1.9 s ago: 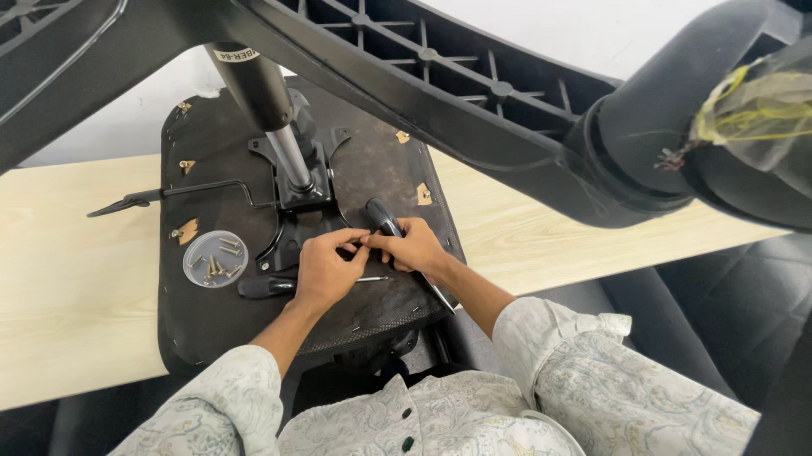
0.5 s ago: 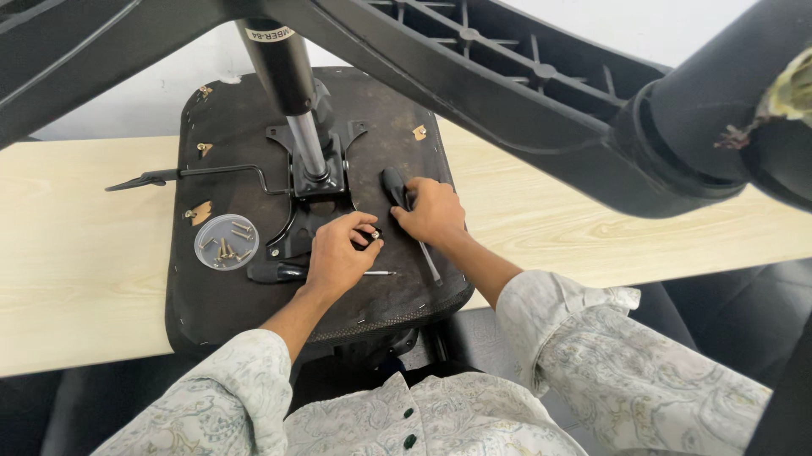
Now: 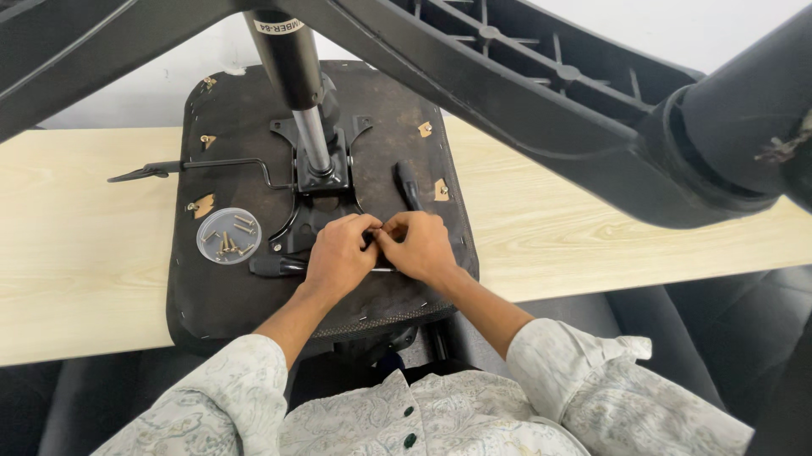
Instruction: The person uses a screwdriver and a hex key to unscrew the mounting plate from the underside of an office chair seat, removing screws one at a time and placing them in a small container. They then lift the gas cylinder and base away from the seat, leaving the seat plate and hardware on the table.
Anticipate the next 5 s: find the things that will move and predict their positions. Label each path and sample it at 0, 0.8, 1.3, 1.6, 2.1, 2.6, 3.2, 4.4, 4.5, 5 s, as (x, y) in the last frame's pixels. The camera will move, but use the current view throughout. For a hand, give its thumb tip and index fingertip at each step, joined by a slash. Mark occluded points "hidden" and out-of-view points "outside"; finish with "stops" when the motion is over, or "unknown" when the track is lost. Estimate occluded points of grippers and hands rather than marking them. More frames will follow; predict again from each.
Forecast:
black-handled flat screwdriver: (415, 208) (444, 193) (448, 206) stops
black-handled Phillips screwdriver: (311, 267) (311, 267) (311, 267) (311, 267) (311, 267) (311, 267) (311, 267) (315, 245) (308, 251) (322, 259)
left hand: (379, 241)/(378, 226) (383, 233)/(382, 220) (381, 236)/(375, 222) (380, 237)/(379, 225) (380, 235)/(376, 224) (380, 233)/(376, 224) (380, 233)/(376, 226) (311, 238)/(314, 224) (303, 246)/(306, 231) (300, 244)/(299, 228)
right hand: (378, 232)/(387, 233) (381, 225)/(415, 210) (378, 229)/(383, 233) (381, 231)/(383, 234) (381, 228)/(384, 231) (379, 232)/(386, 234) (386, 229)/(386, 232) (320, 256)/(322, 240) (313, 265)/(315, 243) (325, 270)/(327, 258)

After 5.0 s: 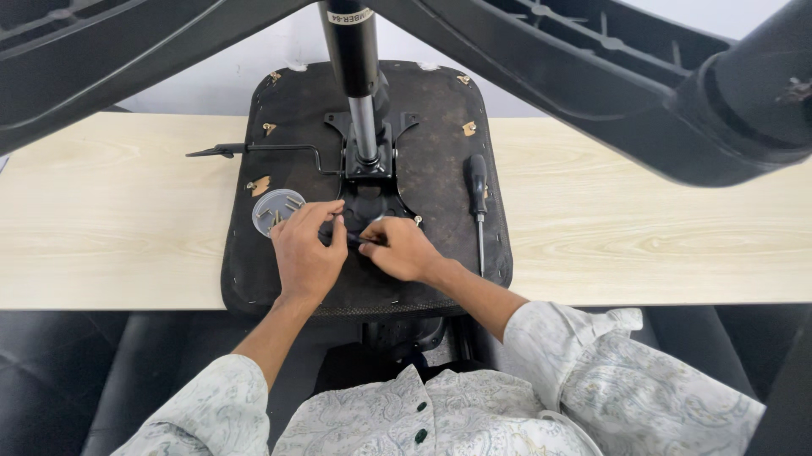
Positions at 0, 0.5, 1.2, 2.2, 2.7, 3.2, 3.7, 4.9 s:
black-handled Phillips screwdriver: (359, 239) (447, 184) (455, 164) (434, 174) (452, 177) (463, 190) (451, 234) (452, 236)
left hand: (340, 221)/(341, 205) (398, 228)/(397, 200) (423, 223)/(422, 211) (425, 225)/(420, 213) (424, 223)/(419, 214) (423, 225)/(417, 220) stops
right hand: (362, 249)/(364, 239) (440, 171)/(431, 173) (443, 161)/(459, 154) (417, 181)/(429, 171) (429, 177)/(435, 170) (436, 175)/(443, 183) (421, 213)/(426, 223) (421, 221)/(428, 221)

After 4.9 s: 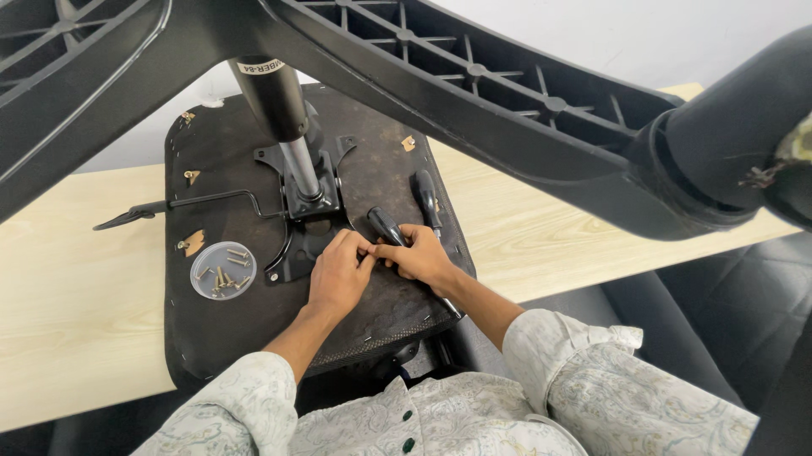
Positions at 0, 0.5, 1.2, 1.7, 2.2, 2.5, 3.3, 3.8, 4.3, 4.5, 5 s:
black-handled Phillips screwdriver: (410, 258) (412, 258) (411, 258) (410, 259) (409, 257) (410, 257) (409, 258) (407, 210) (395, 193) stops
right hand: (376, 250)/(383, 247) (375, 252)/(381, 248) (377, 248)/(382, 249) (378, 248)/(380, 250) (380, 248)/(381, 248) (379, 246)/(383, 249) (375, 246)/(384, 250) (391, 198)/(395, 193) (381, 189)/(400, 175) (381, 191)/(398, 175) (375, 193)/(392, 177)

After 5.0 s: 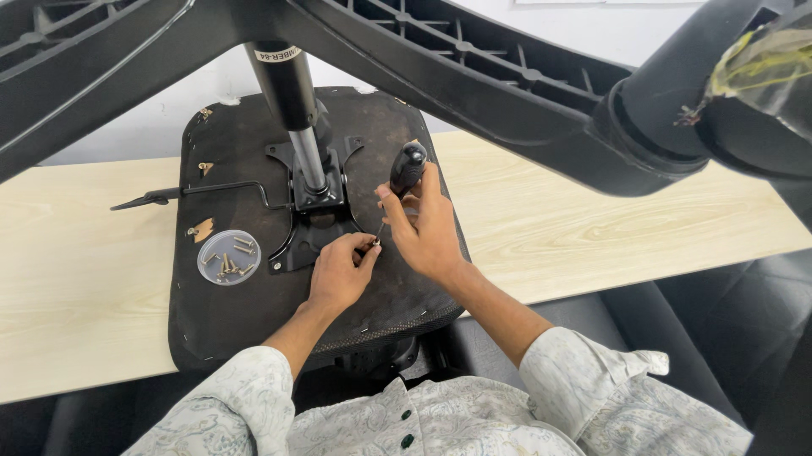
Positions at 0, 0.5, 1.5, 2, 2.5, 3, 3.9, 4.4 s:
black-handled Phillips screwdriver: (396, 194) (380, 185) (409, 181) (403, 244) stops
right hand: (382, 189)/(399, 175) (367, 200)/(380, 179) (398, 180)/(394, 173) (378, 237)/(383, 239) (372, 241)/(381, 251) stops

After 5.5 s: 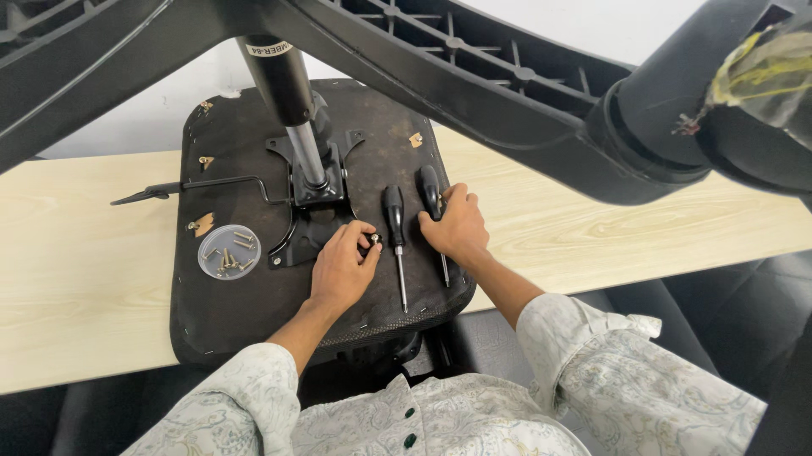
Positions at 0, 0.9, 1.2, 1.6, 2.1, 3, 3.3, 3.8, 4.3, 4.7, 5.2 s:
black-handled flat screwdriver: (438, 220) (438, 208) (428, 196) (422, 178) (416, 180) (395, 180) (389, 176) (382, 179) (378, 181) stops
right hand: (421, 217)/(450, 197) (429, 197)/(454, 175) (425, 186)/(444, 171) (418, 178)/(449, 156) (405, 182)/(438, 162) (377, 191)/(403, 158) (373, 186)/(390, 164) (367, 186)/(379, 168) (360, 193)/(387, 183) (356, 198)/(385, 187) (362, 193)/(374, 178)

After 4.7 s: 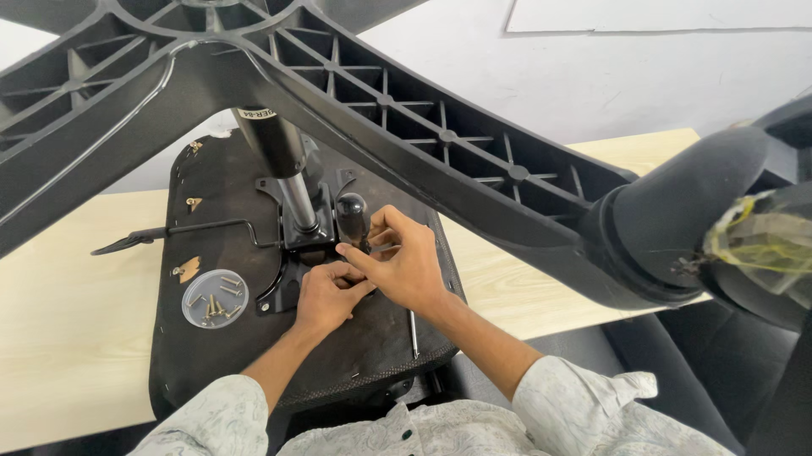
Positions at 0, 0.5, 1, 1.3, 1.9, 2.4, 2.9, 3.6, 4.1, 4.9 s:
black-handled flat screwdriver: (359, 241) (359, 235) (356, 233) (349, 236) (362, 230) (368, 220) (362, 229) (357, 226) (357, 227) (406, 217)
right hand: (340, 250)/(370, 236) (346, 245)/(357, 228) (339, 244)/(371, 233) (336, 249)/(358, 232) (352, 241)/(353, 227) (355, 232)/(366, 224) (344, 239)/(360, 225) (344, 242)/(365, 224) (345, 242)/(363, 225) (393, 215)/(387, 205)

